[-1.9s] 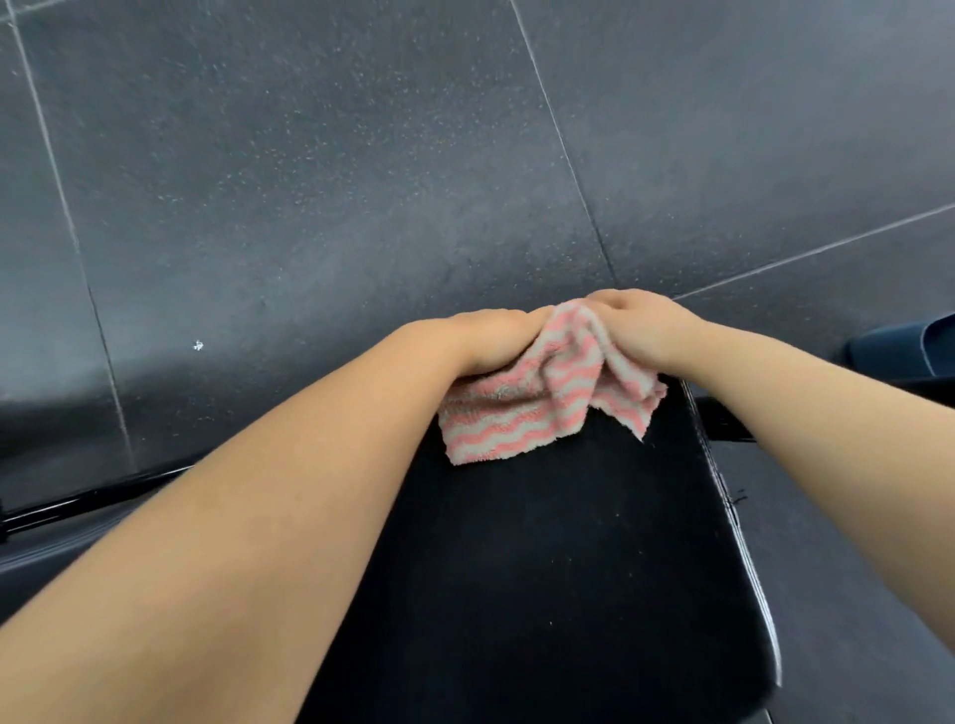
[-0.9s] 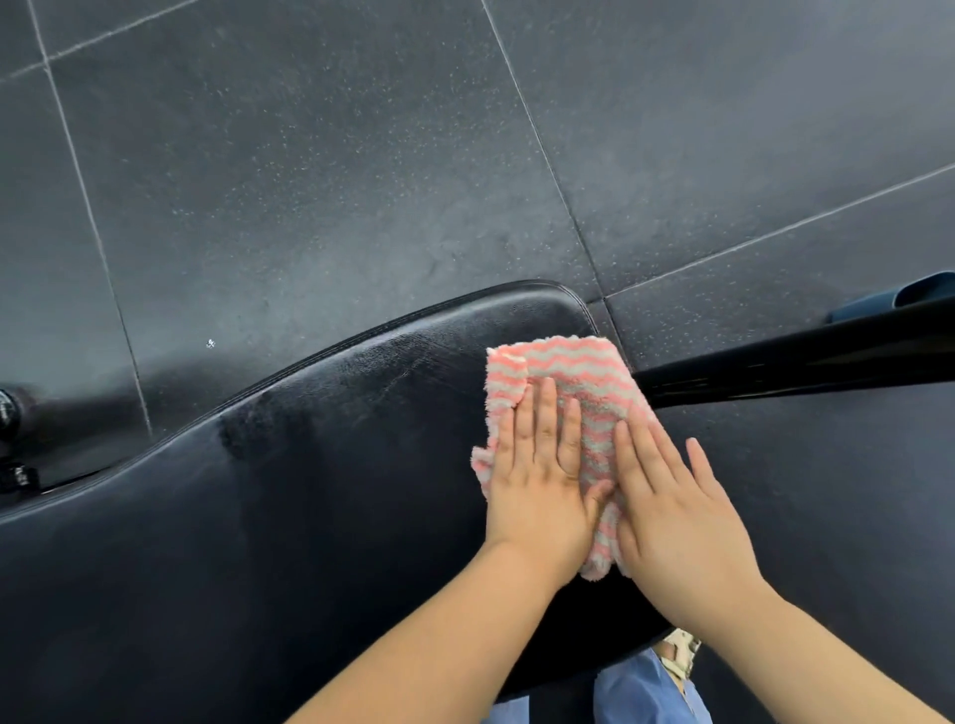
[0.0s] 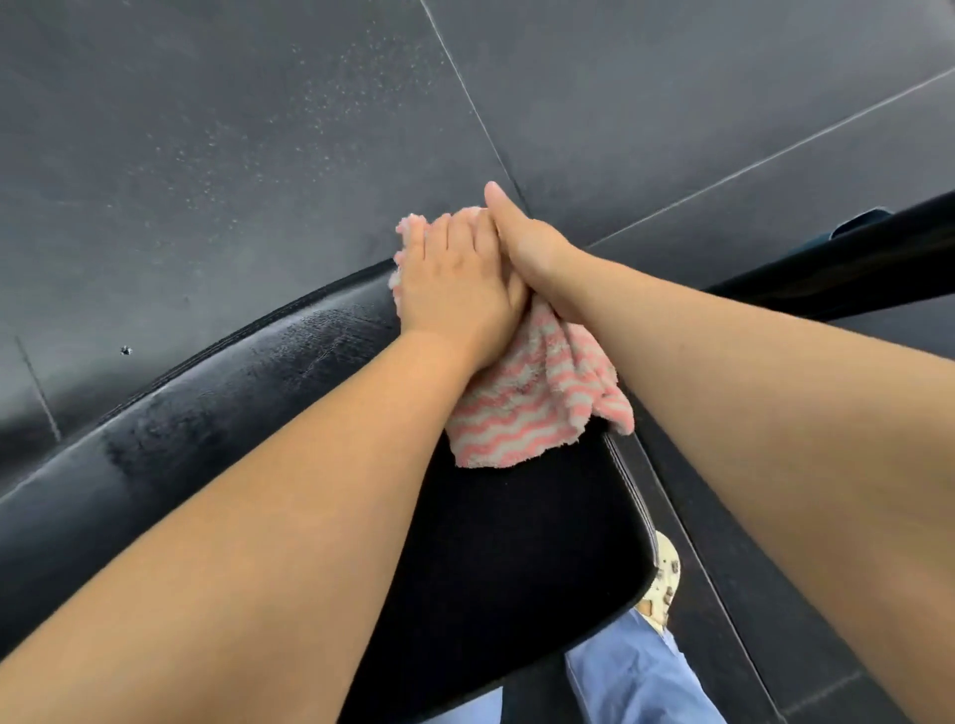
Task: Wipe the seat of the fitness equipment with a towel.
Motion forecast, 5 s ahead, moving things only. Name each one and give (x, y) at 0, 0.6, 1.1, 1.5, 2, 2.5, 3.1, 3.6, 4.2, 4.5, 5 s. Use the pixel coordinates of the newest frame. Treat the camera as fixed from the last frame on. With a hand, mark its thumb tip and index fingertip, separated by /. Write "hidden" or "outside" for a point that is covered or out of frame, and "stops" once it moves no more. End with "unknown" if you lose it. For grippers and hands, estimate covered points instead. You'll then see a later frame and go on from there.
pink and white striped towel: (522, 358) (521, 347) (559, 431) (590, 562) (576, 545) (517, 560) (445, 629) (419, 647) (296, 662) (367, 634) (528, 546)
left hand: (509, 253)/(474, 214) (557, 327)/(527, 245) (622, 458)/(587, 371) (665, 673)/(638, 558) (618, 626)/(553, 548) (502, 622)/(444, 561) (452, 674)/(411, 632) outside (286, 698)/outside (380, 679)/(376, 719) (582, 611)/(581, 571)
right hand: (480, 194)/(453, 241) (539, 278)/(518, 301) (605, 408)/(576, 433) (640, 529)/(590, 542) (618, 540)/(624, 492) (485, 529)/(547, 446) (410, 629)/(367, 534) (458, 628)/(405, 552) (324, 680)/(253, 640) (409, 681)/(349, 632) (596, 611)/(537, 547)

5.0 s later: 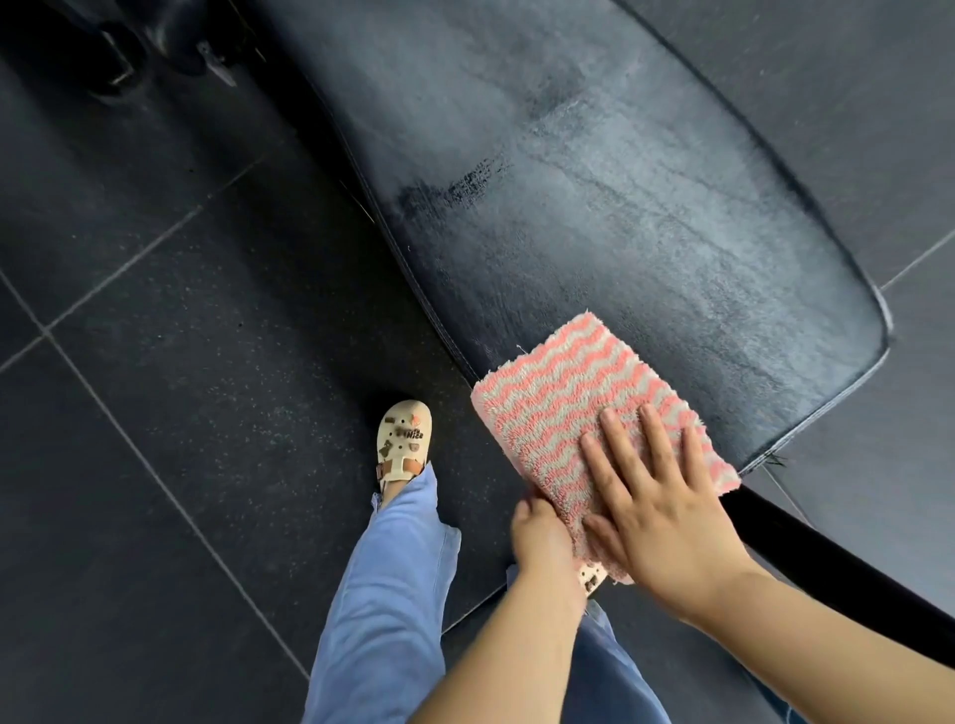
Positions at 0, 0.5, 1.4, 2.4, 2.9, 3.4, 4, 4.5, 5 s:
pink and white striped towel: (589, 430) (584, 421) (510, 332) (501, 285) (476, 238) (428, 158) (457, 146) (543, 50) (556, 51)
left hand: (538, 491)/(553, 485) (518, 447)/(564, 445) (425, 299)/(470, 298) (456, 275)/(391, 264) (390, 193)/(383, 208) (310, 103)/(302, 134) (460, 159)/(461, 113) outside outside/(564, 14)
right hand: (585, 496)/(598, 437) (584, 491)/(603, 429) (459, 356)/(490, 291) (468, 342)/(486, 267) (426, 241)/(455, 199) (375, 143)/(403, 92) (484, 152)/(530, 122) outside/(607, 25) outside/(596, 45)

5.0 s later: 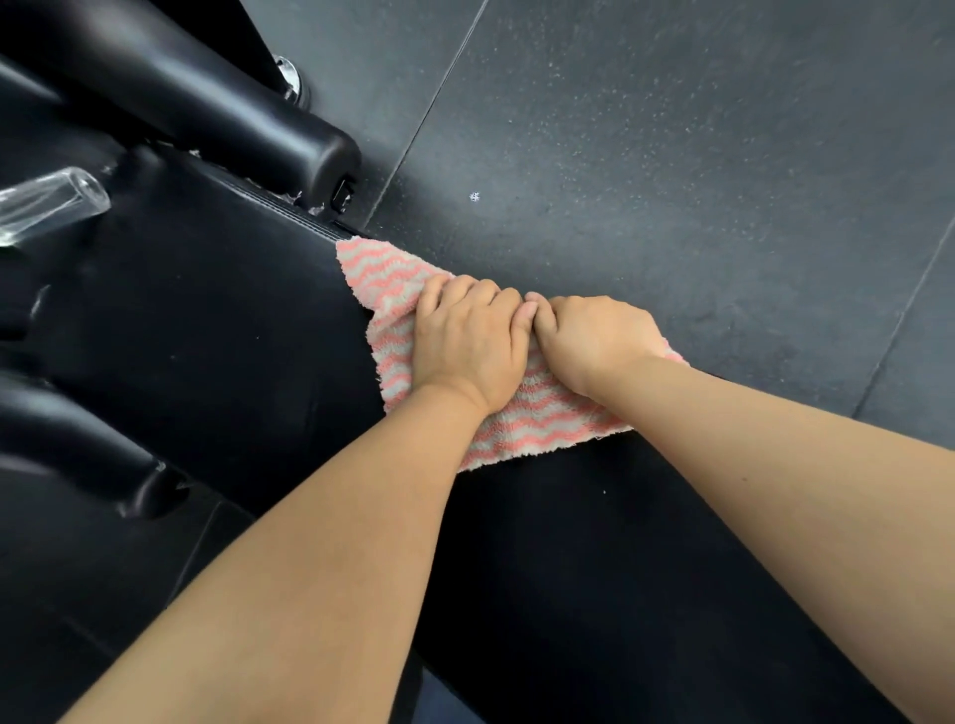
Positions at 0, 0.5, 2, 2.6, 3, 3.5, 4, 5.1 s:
pink and white striped towel: (515, 373) (533, 373) (586, 409) (526, 358) (455, 323) (509, 359) (325, 269) (399, 324)
left hand: (522, 301)/(504, 324) (519, 462)/(495, 435) (575, 328)/(575, 269) (289, 243)/(284, 209) (289, 244)/(284, 207) (288, 246)/(283, 209) (292, 249)/(272, 201) (293, 250)/(276, 202)
right hand: (535, 288)/(547, 328) (660, 374)/(663, 342) (608, 326)/(631, 356) (452, 280)/(479, 354) (349, 221)/(363, 304) (450, 347)/(484, 333) (250, 163)/(243, 195) (408, 283)/(399, 289)

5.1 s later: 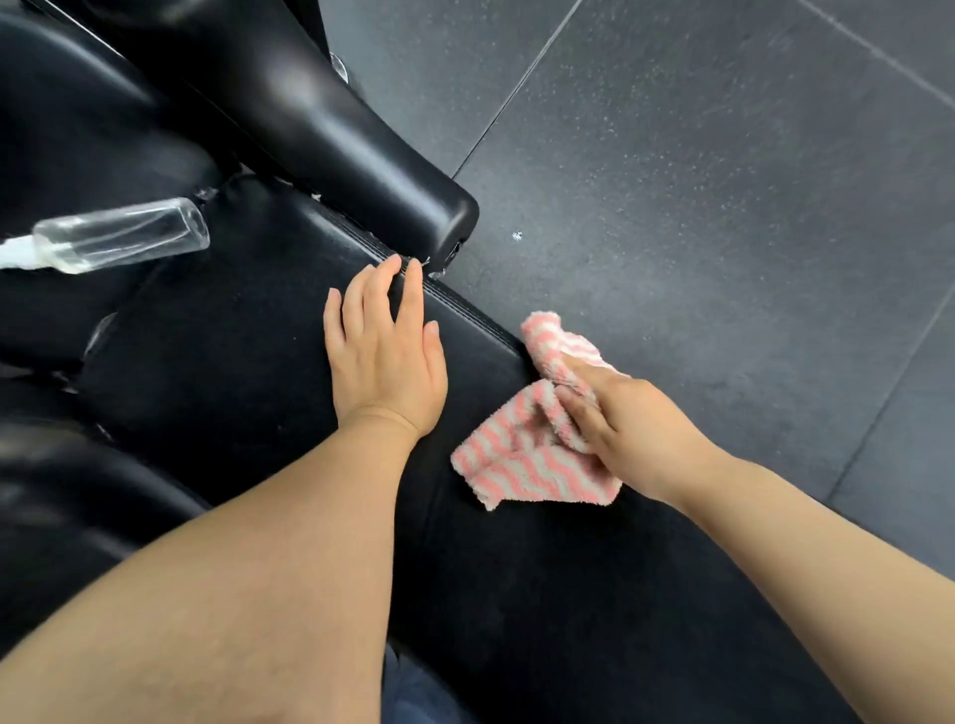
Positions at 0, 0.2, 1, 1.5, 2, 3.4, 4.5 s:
pink and white striped towel: (545, 425) (615, 458) (586, 559) (589, 497) (364, 380) (498, 579) (392, 416)
left hand: (425, 324)/(403, 265) (429, 316)/(401, 264) (459, 618)/(456, 585) (575, 566)/(568, 488) (351, 428)/(325, 355) (483, 710)/(388, 667) (384, 401)/(316, 348)
right hand: (565, 388)/(541, 384) (673, 412)/(672, 466) (582, 518)/(663, 446) (599, 503)/(665, 450) (337, 372)/(387, 290) (527, 668)/(537, 581) (497, 457)/(494, 423)

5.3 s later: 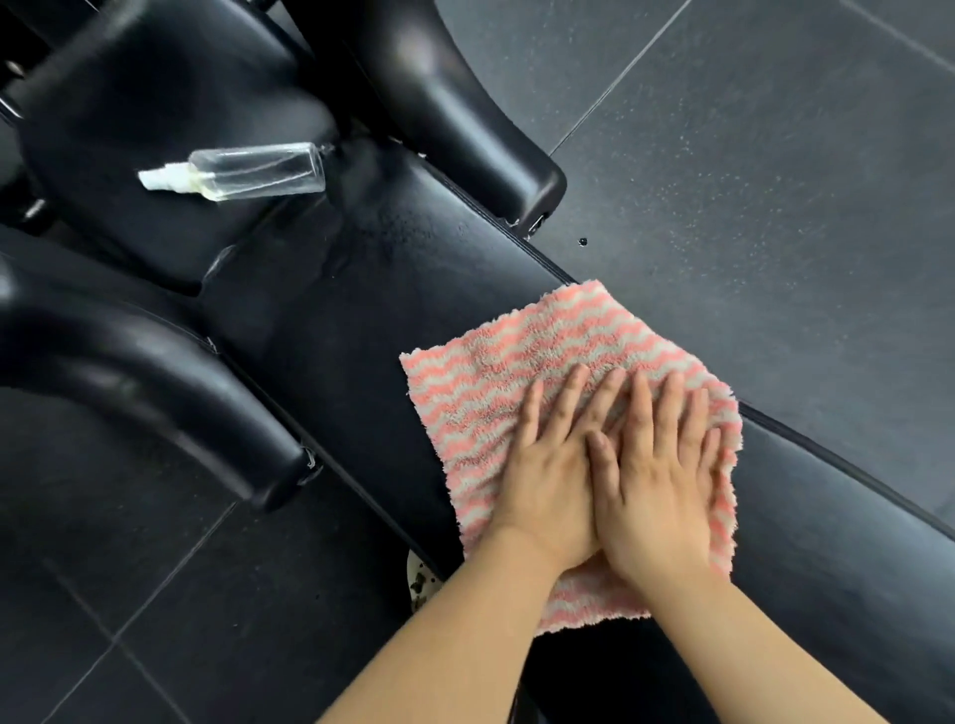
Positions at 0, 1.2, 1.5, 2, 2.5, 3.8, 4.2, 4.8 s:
pink and white striped towel: (570, 433) (354, 254) (322, 289) (350, 333) (377, 249) (315, 355) (331, 306) (439, 215)
clear spray bottle: (243, 172) (243, 172) (243, 172) (243, 172) (243, 172) (224, 251) (368, 163) (620, 203)
left hand: (615, 477)/(628, 389) (360, 225)/(325, 150) (313, 271)/(258, 205) (377, 349)/(333, 294) (386, 214)/(345, 144) (315, 327)/(293, 286) (325, 276)/(282, 221) (499, 226)/(482, 164)
right hand: (601, 434)/(653, 375) (290, 197)/(334, 150) (237, 246)/(266, 201) (312, 313)/(339, 271) (328, 179)/(348, 139) (210, 261)/(208, 198) (329, 195)/(381, 160) (570, 207)/(605, 231)

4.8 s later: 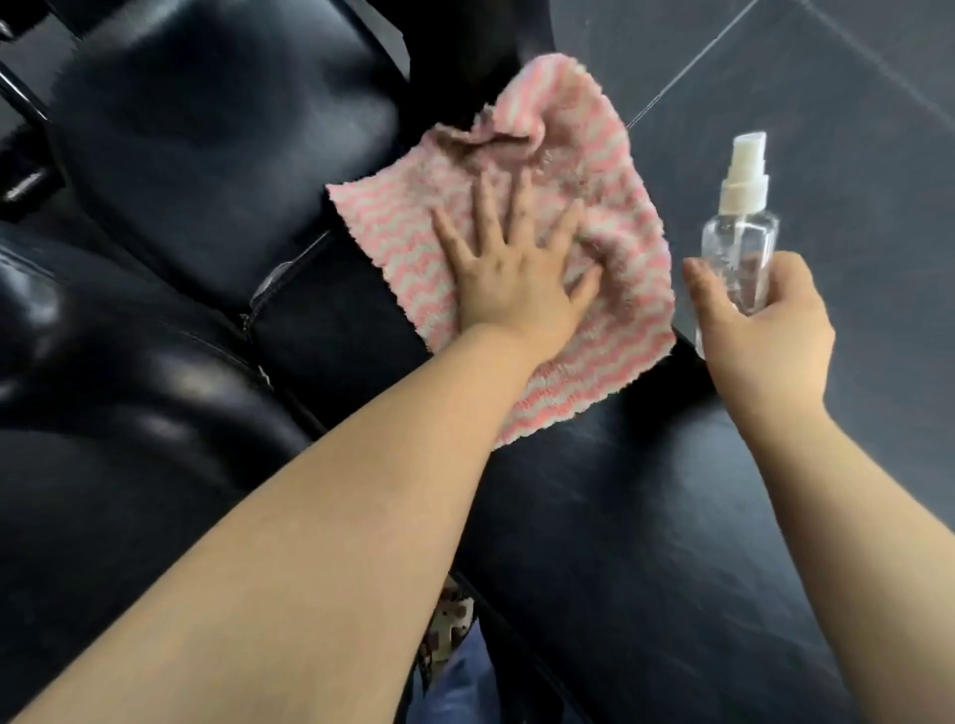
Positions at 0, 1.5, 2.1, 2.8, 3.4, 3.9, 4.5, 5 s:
pink and white striped towel: (522, 246) (571, 602) (574, 530) (627, 279) (762, 421) (638, 664) (635, 655) (486, 501)
clear spray bottle: (739, 254) (765, 503) (799, 460) outside outside (808, 549) (668, 506) (560, 511)
left hand: (593, 264)/(576, 195) (654, 639)/(502, 613) (702, 549)/(611, 456) (702, 319)/(646, 310) (882, 504)/(876, 467) outside (581, 604)/(547, 609) (436, 451)/(443, 453)
right hand: (697, 257)/(727, 284) (730, 536)/(774, 515) (770, 465)/(819, 453) outside outside (762, 564)/(807, 563) (617, 536)/(652, 517) (486, 528)/(533, 460)

